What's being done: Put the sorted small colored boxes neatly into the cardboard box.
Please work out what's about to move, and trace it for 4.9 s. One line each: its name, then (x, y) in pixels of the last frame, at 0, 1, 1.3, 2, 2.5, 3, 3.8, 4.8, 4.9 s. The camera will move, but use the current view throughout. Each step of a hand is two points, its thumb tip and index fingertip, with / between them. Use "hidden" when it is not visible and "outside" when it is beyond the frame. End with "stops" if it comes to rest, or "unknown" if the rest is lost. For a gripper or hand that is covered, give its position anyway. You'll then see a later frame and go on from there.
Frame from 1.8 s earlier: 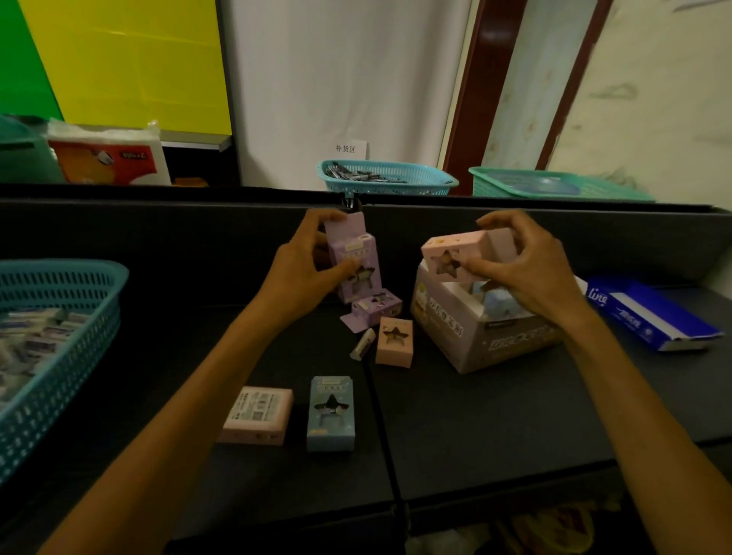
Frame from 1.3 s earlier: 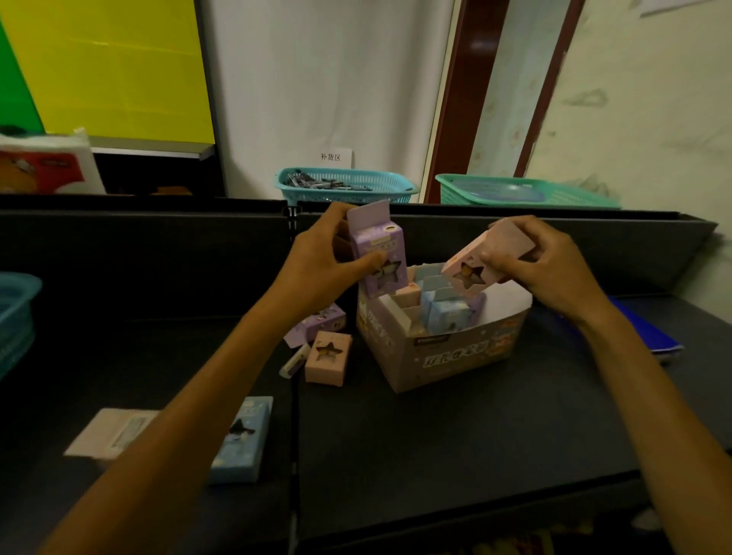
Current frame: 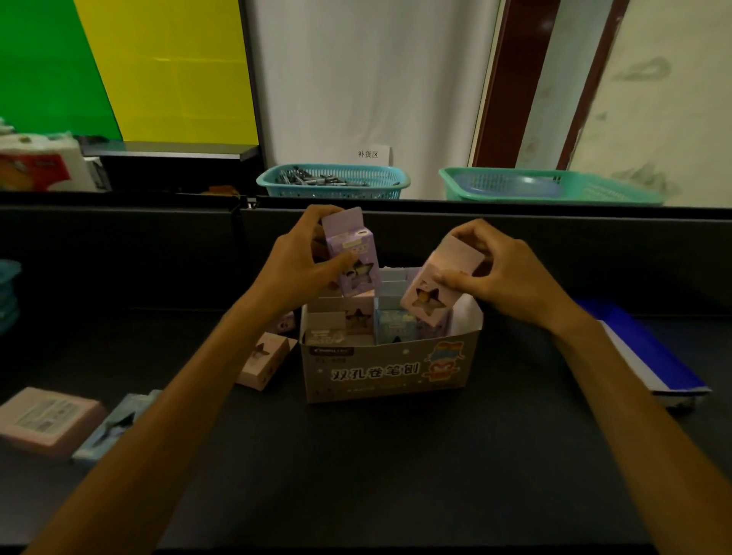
purple star-window box: (353, 257) (308, 231) (316, 239) (413, 271) (437, 306) (445, 315) (435, 323) stops
pink star-window box: (437, 286) (364, 292) (361, 314) stops
left hand: (354, 254)/(343, 211) (305, 228)/(288, 183) (315, 236)/(301, 188) (416, 272)/(409, 228) (439, 305)/(431, 268) (451, 318)/(445, 285) (359, 285)/(358, 235) (134, 405)/(149, 353) (134, 425)/(156, 373)
right hand: (438, 274)/(444, 240) (355, 287)/(351, 255) (353, 314)/(345, 280) (451, 299)/(444, 261) (462, 303)/(453, 268) (458, 304)/(452, 266) (410, 297)/(404, 258) (195, 366)/(208, 317) (202, 371)/(224, 327)

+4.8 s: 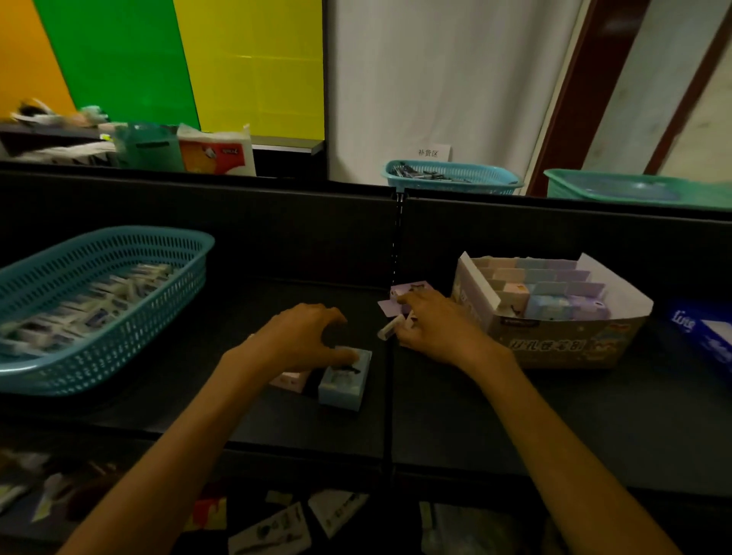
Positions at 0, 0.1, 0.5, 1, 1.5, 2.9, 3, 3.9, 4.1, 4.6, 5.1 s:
light blue star-window box: (345, 379) (345, 379) (343, 383) (347, 367) (337, 332) (506, 235) (504, 236) (502, 234) (505, 234) (513, 239) (536, 245)
pink star-window box: (413, 330) (413, 330) (415, 344) (414, 355) (411, 347) (530, 280) (527, 280) (533, 278) (536, 279) (520, 300) (519, 303)
left hand: (357, 353)/(349, 314) (358, 368)/(352, 331) (358, 381)/(357, 347) (360, 380)/(363, 321) (347, 338)/(347, 293) (508, 235)/(499, 192) (508, 236)/(496, 193) (507, 234)/(493, 191) (510, 234)/(496, 190) (516, 239)/(505, 196) (541, 247)/(532, 205)
right hand: (393, 327)/(394, 288) (395, 332)/(402, 298) (409, 334)/(411, 322) (401, 350)/(414, 326) (402, 351)/(415, 310) (531, 274)/(524, 240) (529, 273)/(521, 240) (544, 274)/(540, 248) (544, 276)/(538, 251) (521, 305)/(511, 275) (517, 307)/(506, 275)

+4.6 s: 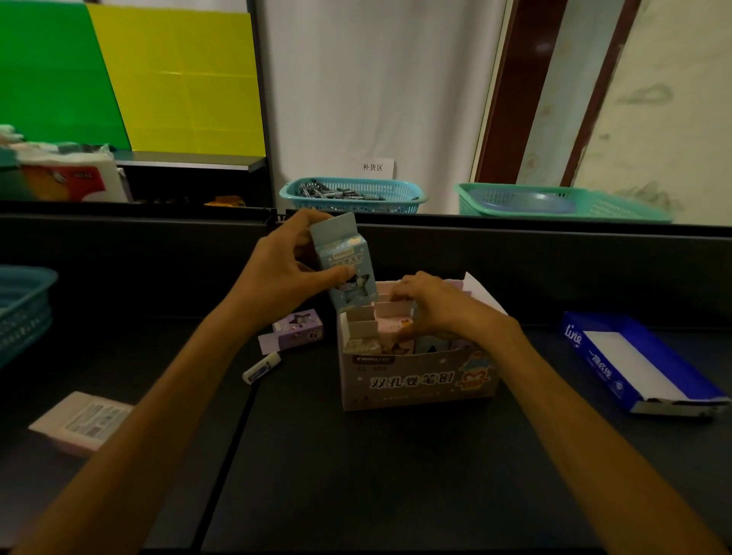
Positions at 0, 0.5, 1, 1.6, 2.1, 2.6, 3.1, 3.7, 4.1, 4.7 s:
light blue star-window box: (348, 269) (375, 275) (422, 294) (438, 332) (437, 341) stops
pink star-window box: (88, 423) (88, 423) (88, 423) (88, 423) (88, 423) (88, 423) (88, 423) (120, 396) (132, 371) (146, 401)
purple star-window box: (297, 330) (297, 330) (297, 330) (297, 330) (297, 330) (297, 330) (297, 330) (284, 336) (281, 333) (278, 343)
left hand: (349, 270)/(339, 222) (379, 277)/(370, 230) (427, 295)/(424, 254) (440, 342)/(442, 316) (429, 322)/(425, 292) (270, 320)/(268, 279) (132, 397)/(134, 350) (108, 412)/(146, 362) (121, 388)/(153, 335) (149, 385)/(163, 336)
right hand: (393, 335)/(386, 301) (392, 337)/(385, 301) (451, 313)/(445, 277) (470, 316)/(463, 278) (452, 311)/(447, 274) (328, 302)/(323, 262) (242, 336)/(240, 298) (274, 353)/(283, 313) (268, 354)/(282, 316) (253, 368)/(277, 320)

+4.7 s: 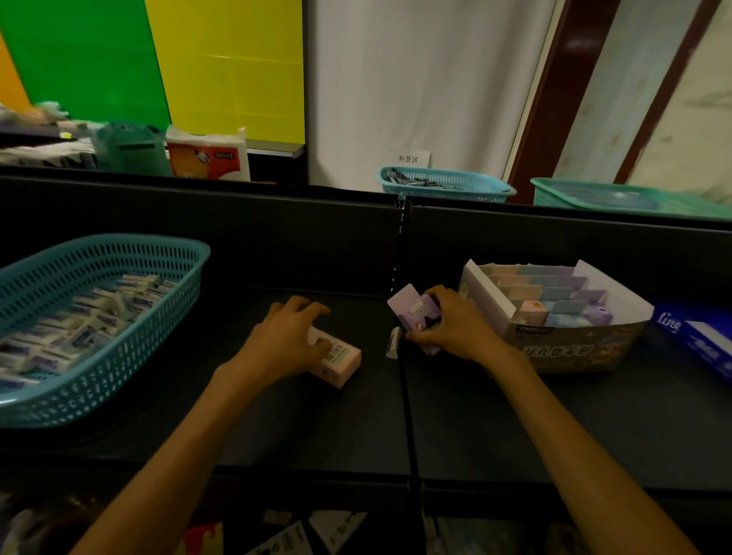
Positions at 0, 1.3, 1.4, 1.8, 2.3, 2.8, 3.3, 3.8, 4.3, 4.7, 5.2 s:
pink star-window box: (332, 357) (392, 293) (422, 279) (542, 259) (581, 271) (580, 292) (568, 295) (561, 298) (552, 310) (545, 315) (547, 316)
purple star-window box: (420, 315) (508, 290) (544, 281) (627, 273) (625, 291) (611, 307) (608, 310) (610, 310) (611, 312) (614, 318) (613, 319)
left hand: (327, 344)/(329, 303) (402, 278)/(388, 246) (429, 267)/(418, 243) (552, 251)/(545, 214) (579, 267)/(573, 234) (579, 288)/(576, 253) (564, 291)/(560, 258) (556, 294)/(555, 261) (554, 319)/(551, 289) (541, 319)/(543, 299) (551, 321)/(548, 302)
right hand: (409, 334)/(422, 294) (501, 290)/(501, 265) (540, 279)/(534, 256) (629, 272)/(621, 239) (623, 291)/(618, 258) (614, 315)/(602, 292) (612, 317)/(596, 293) (613, 318)/(592, 290) (608, 319)/(591, 291) (605, 325)/(588, 303) (605, 325)/(582, 298)

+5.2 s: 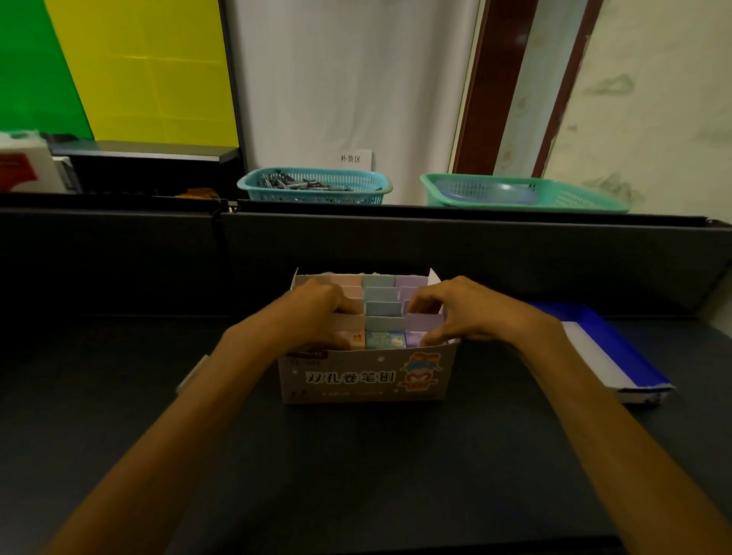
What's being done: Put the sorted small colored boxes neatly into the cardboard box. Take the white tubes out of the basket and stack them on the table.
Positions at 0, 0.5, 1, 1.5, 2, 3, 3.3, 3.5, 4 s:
left hand: (358, 341)/(365, 317) (327, 304)/(325, 260) (140, 337)/(134, 282) outside outside outside outside outside outside
right hand: (421, 341)/(405, 310) (386, 305)/(384, 269) (223, 331)/(220, 281) outside outside outside outside outside outside

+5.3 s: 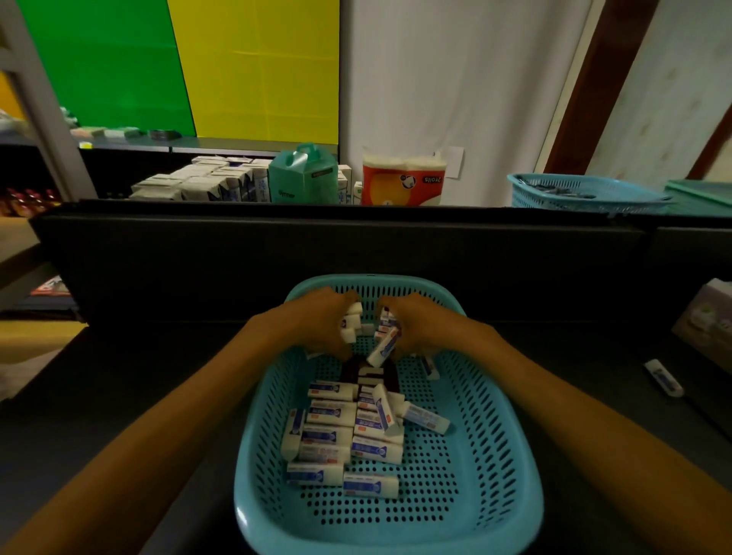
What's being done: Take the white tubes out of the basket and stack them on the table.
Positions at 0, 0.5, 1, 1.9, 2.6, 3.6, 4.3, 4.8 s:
bunch of white tubes: (350, 323) (350, 325) (503, 317) outside outside outside outside hidden
bunch of white tubes: (387, 328) (395, 332) (609, 318) outside outside outside outside hidden
left hand: (350, 356)/(360, 306) (350, 361)/(357, 315) (496, 360)/(506, 302) outside outside outside outside outside
right hand: (389, 357)/(375, 316) (393, 364)/(378, 324) (582, 353)/(571, 299) outside outside outside outside outside

